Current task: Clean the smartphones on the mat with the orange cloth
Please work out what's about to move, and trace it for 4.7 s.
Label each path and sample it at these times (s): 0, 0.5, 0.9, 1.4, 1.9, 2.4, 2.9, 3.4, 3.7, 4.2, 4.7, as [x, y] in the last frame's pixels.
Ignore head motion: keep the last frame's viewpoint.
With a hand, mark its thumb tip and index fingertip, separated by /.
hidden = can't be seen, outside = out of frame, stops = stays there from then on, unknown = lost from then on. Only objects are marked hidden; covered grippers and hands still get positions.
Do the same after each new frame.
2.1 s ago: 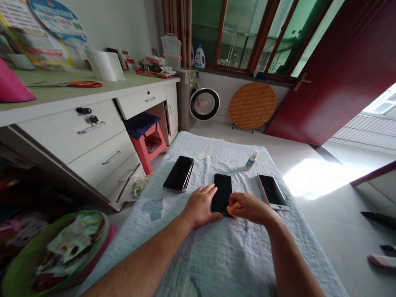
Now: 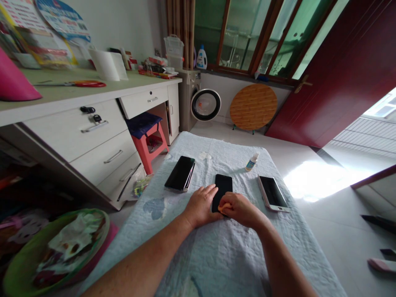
orange cloth: [224, 207] [218, 209] [229, 211] [230, 210] [218, 205] [229, 197] [226, 203] [219, 203] [218, 202] [230, 194] [235, 206]
right hand: [225, 210]/[221, 211] [219, 211]/[214, 213] [232, 212]/[225, 214] [233, 211]/[228, 214] [219, 205]/[217, 209] [230, 196]/[227, 198] [227, 203]/[224, 206] [219, 205]/[216, 208] [217, 202]/[215, 206] [231, 194]/[228, 195] [236, 208]/[234, 211]

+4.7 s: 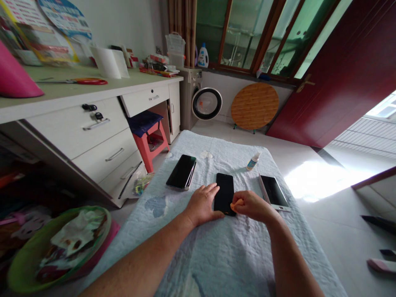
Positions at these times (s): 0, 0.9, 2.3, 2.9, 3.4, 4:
orange cloth: [236, 205] [235, 196] [223, 199] [234, 206] [226, 203] [232, 190]
right hand: [237, 207]/[235, 210] [235, 198]/[233, 199] [224, 200]/[220, 203] [237, 208]/[231, 209] [226, 204]/[223, 207] [233, 189]/[230, 191]

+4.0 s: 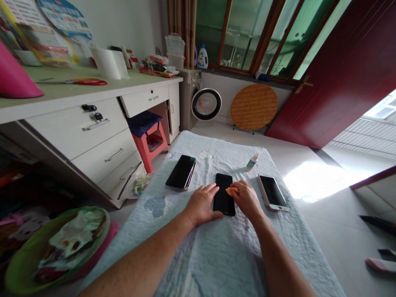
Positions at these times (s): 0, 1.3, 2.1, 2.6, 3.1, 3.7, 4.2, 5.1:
orange cloth: [231, 191] [220, 184] [219, 171] [220, 182] [218, 179] [229, 176] [229, 177] [229, 181]
right hand: [232, 189]/[229, 191] [220, 183]/[219, 186] [221, 171]/[218, 170] [221, 184]/[220, 187] [220, 180]/[217, 183] [232, 177]/[228, 178] [231, 179]/[226, 177] [232, 185]/[228, 183]

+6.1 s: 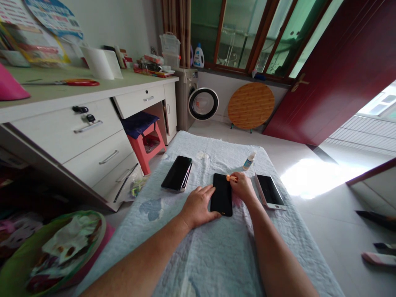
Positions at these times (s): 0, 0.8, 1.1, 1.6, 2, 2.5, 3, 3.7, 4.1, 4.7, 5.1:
orange cloth: [230, 178] [230, 203] [231, 209] [233, 193] [233, 192] [237, 194] [235, 190] [227, 192] [233, 191] [230, 191] [229, 191]
black smartphone with white back label: [222, 195] [221, 194] [221, 193] [221, 194] [221, 194] [221, 192] [218, 186] [212, 180] [219, 187] [219, 191] [219, 193]
left hand: [220, 216]/[217, 188] [221, 216]/[217, 189] [220, 215]/[217, 189] [220, 216]/[217, 189] [220, 216]/[218, 189] [217, 212]/[216, 187] [225, 210]/[216, 187] [212, 192]/[213, 186] [215, 194]/[216, 189] [218, 213]/[213, 186] [217, 214]/[214, 188]
right hand: [232, 180]/[229, 180] [235, 206]/[230, 208] [237, 213]/[230, 214] [234, 196]/[231, 197] [233, 193]/[231, 195] [234, 192]/[233, 191] [233, 187]/[232, 187] [225, 191]/[224, 190] [230, 189]/[230, 190] [228, 193]/[226, 193] [227, 193]/[226, 193]

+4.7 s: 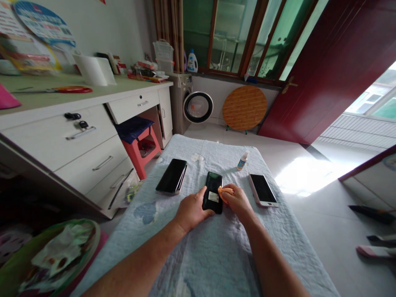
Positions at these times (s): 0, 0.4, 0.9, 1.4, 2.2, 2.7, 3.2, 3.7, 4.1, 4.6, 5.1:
orange cloth: [224, 191] [224, 192] [224, 192] [216, 197] [214, 192] [210, 208] [210, 196] [209, 202] [210, 208] [213, 206] [216, 202]
right hand: [222, 193]/[221, 193] [221, 193]/[220, 193] [221, 193]/[220, 193] [216, 199]/[214, 199] [213, 193]/[211, 198] [211, 209]/[208, 215] [207, 195]/[206, 198] [209, 202]/[207, 207] [210, 211]/[206, 214] [215, 210]/[212, 213] [218, 202]/[214, 207]

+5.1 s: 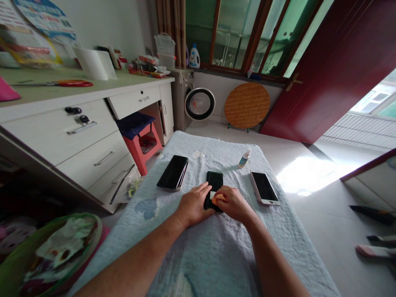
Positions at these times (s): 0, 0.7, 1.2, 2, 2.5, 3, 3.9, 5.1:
orange cloth: [217, 199] [221, 200] [215, 200] [222, 189] [223, 203] [212, 202] [224, 204] [215, 198]
right hand: [219, 200]/[215, 204] [222, 199]/[220, 202] [216, 203]/[213, 203] [223, 189]/[221, 190] [225, 206]/[222, 207] [214, 205]/[212, 207] [228, 207]/[221, 207] [216, 202]/[211, 204]

